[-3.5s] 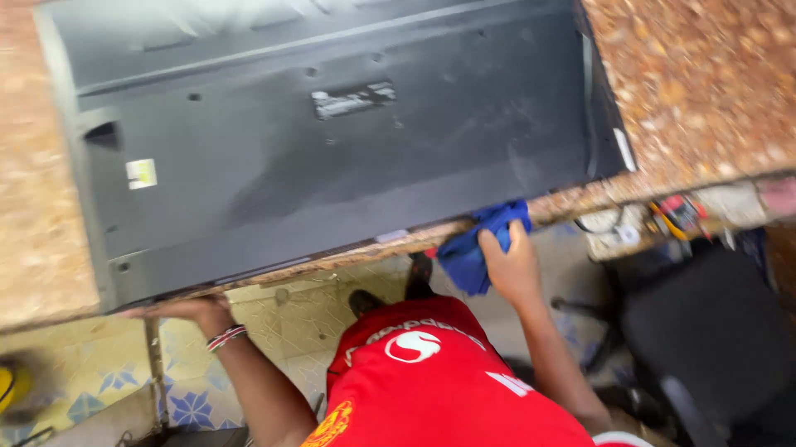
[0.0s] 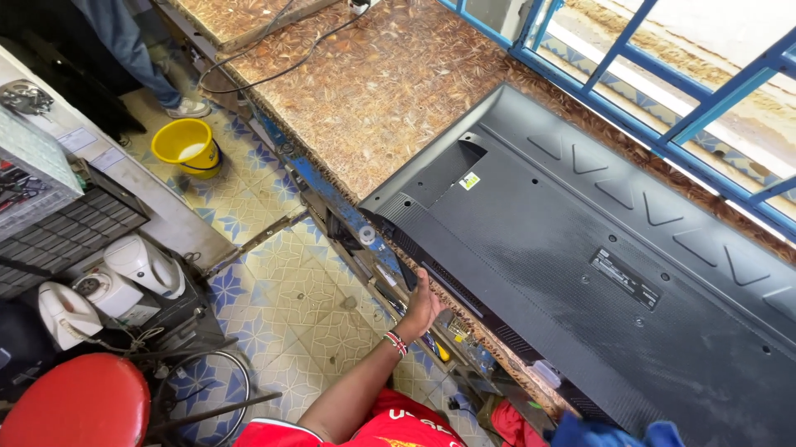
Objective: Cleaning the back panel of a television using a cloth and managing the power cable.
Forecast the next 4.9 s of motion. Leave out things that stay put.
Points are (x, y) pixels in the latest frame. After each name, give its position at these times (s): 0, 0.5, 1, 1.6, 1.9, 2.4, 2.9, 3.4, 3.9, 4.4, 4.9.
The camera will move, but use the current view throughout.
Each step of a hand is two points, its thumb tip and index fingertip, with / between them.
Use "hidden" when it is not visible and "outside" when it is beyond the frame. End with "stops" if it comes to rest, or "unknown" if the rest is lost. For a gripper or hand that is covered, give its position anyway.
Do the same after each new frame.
blue cloth: hidden outside outside (578, 393) (598, 415) (582, 377) (620, 397) (606, 384) (599, 434) (529, 389) (512, 382)
left hand: (417, 269)/(425, 274) (425, 274)/(427, 274) (422, 275)/(423, 274) (422, 274)/(422, 273) (422, 274)/(427, 273) (411, 277)/(421, 277) (409, 279)/(422, 279) (409, 277)/(421, 275) (411, 277)/(424, 274) (406, 279)/(419, 276) (404, 281)/(416, 277)

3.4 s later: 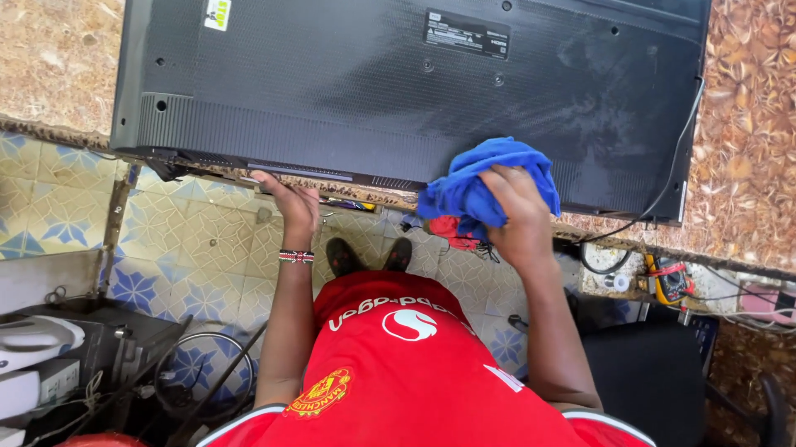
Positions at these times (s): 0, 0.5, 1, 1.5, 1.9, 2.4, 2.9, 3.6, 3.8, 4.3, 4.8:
blue cloth: (488, 181) (500, 228) (427, 227) (407, 235) (396, 238) (389, 240) (400, 238) (410, 238) (411, 217) (389, 195) (306, 181)
left hand: (261, 179)/(277, 163) (261, 179)/(276, 162) (262, 182)/(277, 165) (262, 183)/(276, 167) (264, 182)/(278, 166) (264, 185)/(277, 169) (262, 185)/(275, 167) (262, 185)/(277, 167) (260, 185)/(276, 165) (265, 184)/(283, 169) (254, 168)/(306, 132)
right hand: (482, 197)/(479, 170) (507, 235)/(524, 192) (428, 248)/(432, 203) (408, 247)/(420, 196) (397, 267)/(424, 206) (389, 273)/(419, 206) (402, 267)/(420, 199) (415, 251)/(415, 202) (420, 238)/(431, 179) (406, 201)/(400, 171) (323, 177)/(308, 157)

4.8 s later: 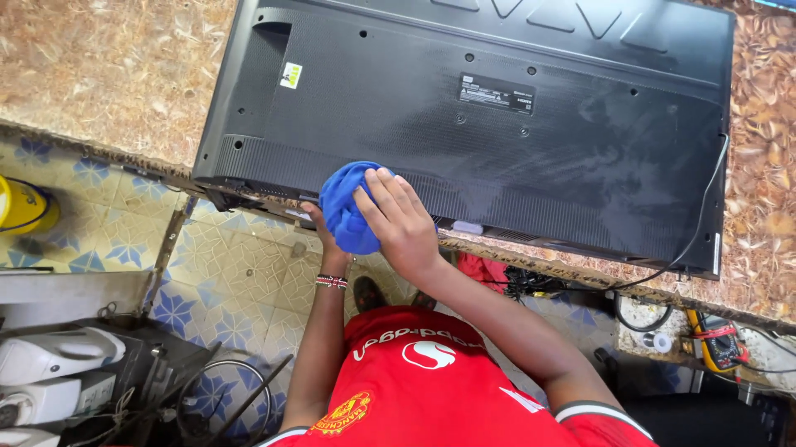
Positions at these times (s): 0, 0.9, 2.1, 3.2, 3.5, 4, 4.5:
blue cloth: (352, 206) (370, 203) (340, 227) (298, 219) (197, 202) (208, 200) (217, 218)
left hand: (307, 197)/(352, 170) (324, 230)/(358, 230) (328, 226)/(325, 211) (273, 217)/(264, 210) (213, 207)/(170, 198) (242, 212)/(210, 191) (233, 220)/(215, 195)
right hand: (367, 203)/(355, 186) (373, 206)/(387, 167) (439, 160)/(440, 143) (435, 164)/(432, 149) stops

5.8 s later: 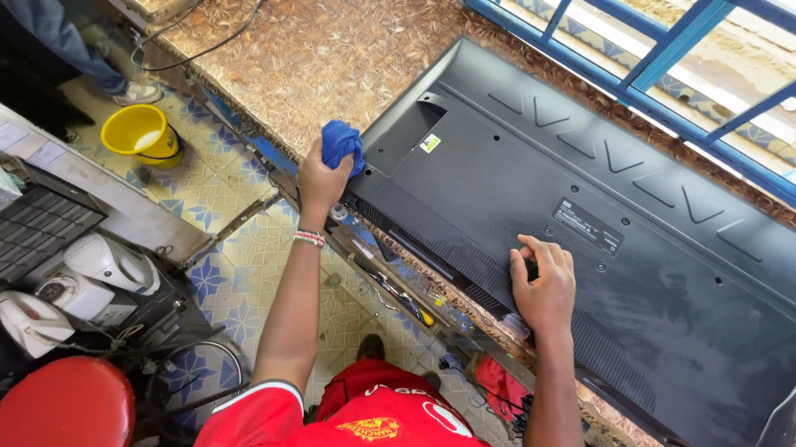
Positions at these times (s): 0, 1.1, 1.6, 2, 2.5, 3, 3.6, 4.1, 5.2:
blue cloth: (342, 147) (169, 49) (338, 75) (363, 90) (391, 107) (418, 124) stops
left hand: (352, 155)/(336, 136) (263, 85)/(210, 68) (326, 118)/(312, 90) (349, 256)/(346, 250) outside outside outside outside outside
right hand: (517, 251)/(521, 236) (514, 248)/(518, 235) (562, 360)/(556, 349) outside outside outside outside outside outside

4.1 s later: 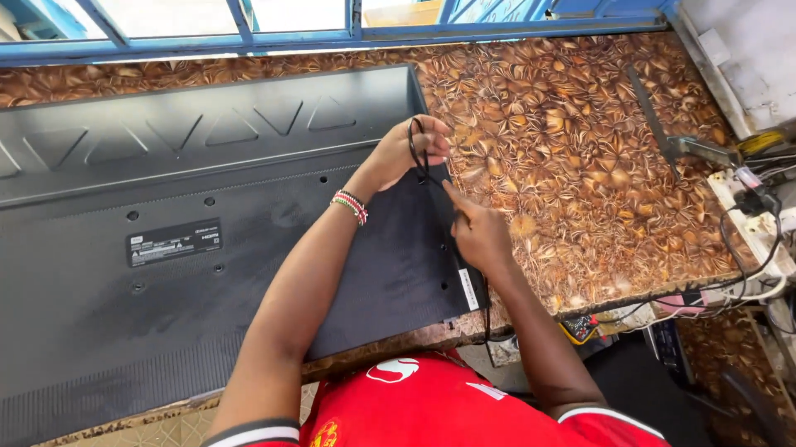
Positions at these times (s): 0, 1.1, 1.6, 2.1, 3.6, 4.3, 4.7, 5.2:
black power cable: (423, 168) (431, 194) (492, 91) (438, 156) (450, 151) (461, 125) (441, 141) (440, 149)
left hand: (438, 135)/(445, 127) (434, 169)/(458, 160) (446, 135)/(452, 160) (426, 106)/(450, 125) (463, 162)/(455, 169) (458, 131)/(462, 146) (460, 130)/(458, 146) (456, 125)/(456, 156)
right hand: (461, 215)/(442, 187) (494, 236)/(471, 215) (530, 161)/(524, 147) (437, 204)/(427, 181) (478, 138)/(461, 140) (499, 224)/(500, 189) (449, 193)/(443, 165) (467, 272)/(476, 286)

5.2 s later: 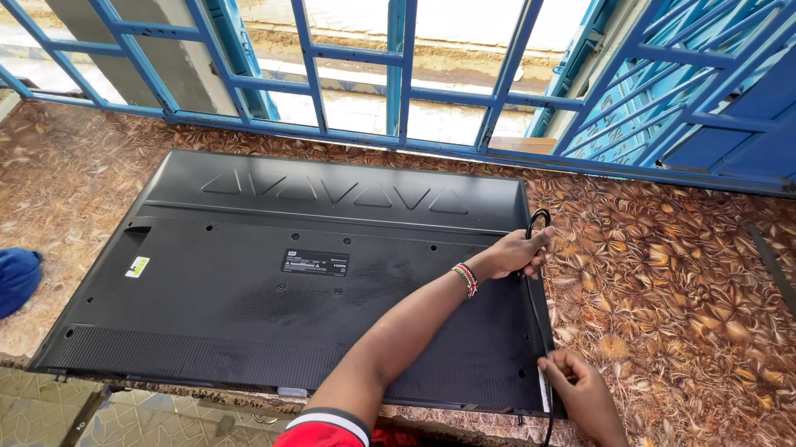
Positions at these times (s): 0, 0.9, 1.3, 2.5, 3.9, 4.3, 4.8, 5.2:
black power cable: (536, 246) (553, 262) (548, 240) (528, 245) (557, 261) (562, 267) (536, 248) (548, 255)
left hand: (555, 228)/(550, 253) (572, 259)/(568, 257) (556, 239)/(551, 260) (544, 228)/(547, 246) (572, 287)/(569, 277) (572, 293)/(569, 283) (560, 247)/(547, 262) (564, 273)/(548, 277)
right hand: (542, 363)/(548, 380) (615, 297)/(597, 299) (564, 262)/(561, 247) (531, 317)/(551, 280) (594, 295)/(580, 291) (600, 291)/(581, 283) (549, 365)/(529, 376) (536, 400)/(518, 418)

